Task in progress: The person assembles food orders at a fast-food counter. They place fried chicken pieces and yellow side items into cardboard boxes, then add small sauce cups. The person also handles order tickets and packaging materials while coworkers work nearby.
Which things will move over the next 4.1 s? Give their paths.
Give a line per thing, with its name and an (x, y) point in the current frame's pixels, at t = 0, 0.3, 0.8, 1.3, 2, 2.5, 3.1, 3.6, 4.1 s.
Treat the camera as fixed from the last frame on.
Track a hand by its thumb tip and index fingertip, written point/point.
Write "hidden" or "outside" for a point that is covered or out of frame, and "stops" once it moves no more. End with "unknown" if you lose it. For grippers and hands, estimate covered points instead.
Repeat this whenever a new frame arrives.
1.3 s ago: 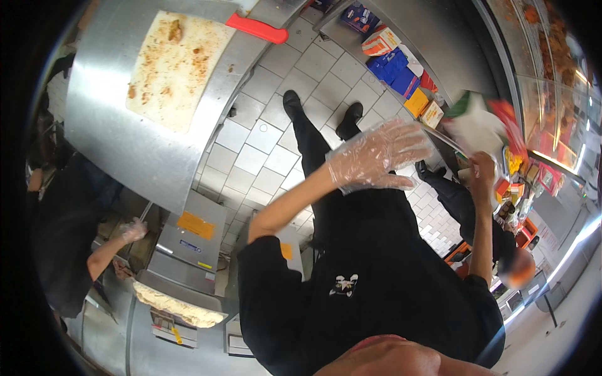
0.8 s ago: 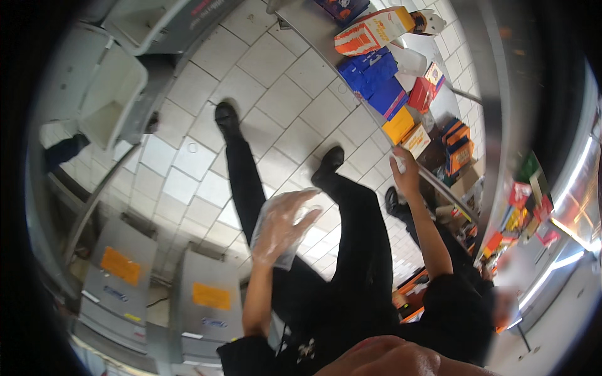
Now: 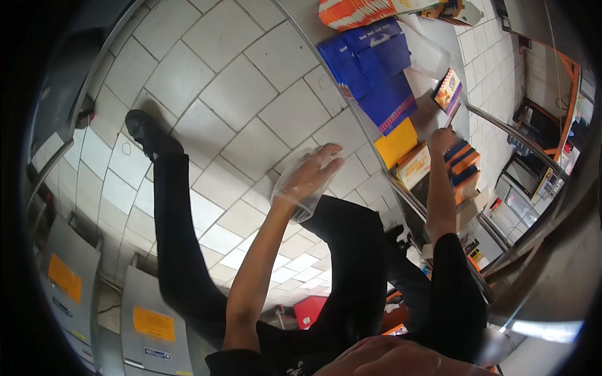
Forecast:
flat red and white printed carton: (452, 115) (425, 161) outside outside (489, 315) (463, 348) (145, 316) hidden hidden
second flat red printed carton: hidden hidden hidden hidden hidden hidden (426, 197) (403, 133) (403, 133)
left hand: (341, 161)/(336, 150) (417, 194)/(397, 149) (318, 277)/(301, 213) (314, 262)/(318, 238) (389, 281)/(394, 259) (390, 264)/(376, 265) (81, 219)/(89, 150) (148, 262)/(164, 220) (72, 188)/(72, 156)
right hand: (440, 125)/(447, 124) (403, 182)/(413, 166) (325, 309)/(336, 273) (341, 299)/(340, 271) (383, 258)/(389, 233) (393, 279)/(397, 252) (426, 210)/(437, 198) (257, 288)/(230, 256) (111, 275)/(63, 261)

